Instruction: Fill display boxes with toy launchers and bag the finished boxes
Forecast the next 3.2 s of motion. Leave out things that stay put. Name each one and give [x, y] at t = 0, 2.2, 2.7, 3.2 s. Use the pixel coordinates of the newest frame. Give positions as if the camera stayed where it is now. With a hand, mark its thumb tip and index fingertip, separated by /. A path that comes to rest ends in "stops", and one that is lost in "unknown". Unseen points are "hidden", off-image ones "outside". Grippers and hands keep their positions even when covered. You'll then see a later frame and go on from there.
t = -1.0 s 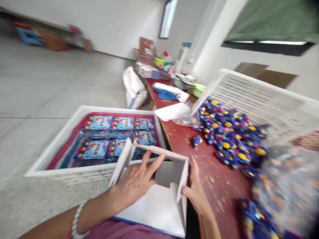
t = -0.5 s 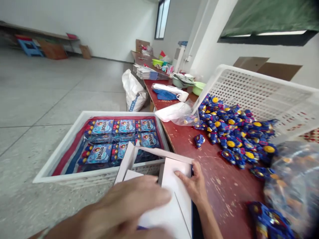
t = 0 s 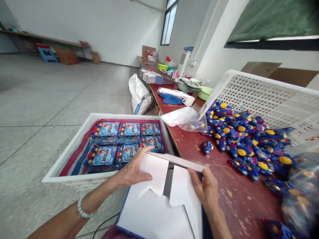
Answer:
blue and white cardboard display box: [162, 199] hidden [160, 193] [156, 183]

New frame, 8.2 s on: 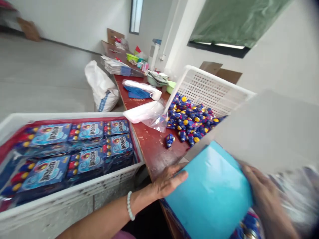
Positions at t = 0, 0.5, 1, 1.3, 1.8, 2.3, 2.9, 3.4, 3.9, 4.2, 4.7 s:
blue and white cardboard display box: [212, 186] [204, 191] [197, 192] [196, 194] [193, 191] [194, 204] [199, 202] stops
red and yellow toy launcher: hidden hidden hidden hidden hidden hidden outside outside outside [246, 231] [207, 172]
left hand: [189, 173]/[196, 166] [187, 168]/[191, 159] [202, 148]/[201, 154] [200, 150]/[204, 148] [202, 154]/[203, 154] [202, 167]/[204, 168] [191, 190]/[193, 174] [200, 208]/[207, 203] outside [216, 222]/[214, 222] outside/[197, 230]
right hand: [238, 166]/[234, 166] [252, 181]/[254, 175] [244, 183]/[244, 175] [237, 180]/[228, 180] [230, 183]/[225, 180] [220, 190]/[212, 187] outside outside outside outside/[273, 222] [200, 170]/[207, 159]

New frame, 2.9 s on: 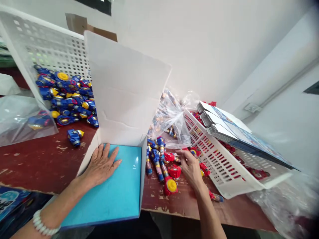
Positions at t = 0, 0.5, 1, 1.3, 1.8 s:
red and yellow toy launcher: [173, 158] [173, 158] [156, 166] [144, 153] [114, 140]
left hand: [118, 160]/[116, 148] [124, 167]/[131, 157] [147, 170]/[150, 178] [120, 170]/[127, 168] [121, 218]/[124, 184]
right hand: [181, 157]/[173, 152] [181, 163]/[177, 157] [157, 177]/[163, 145] [138, 159]/[146, 138] [101, 145]/[104, 130]

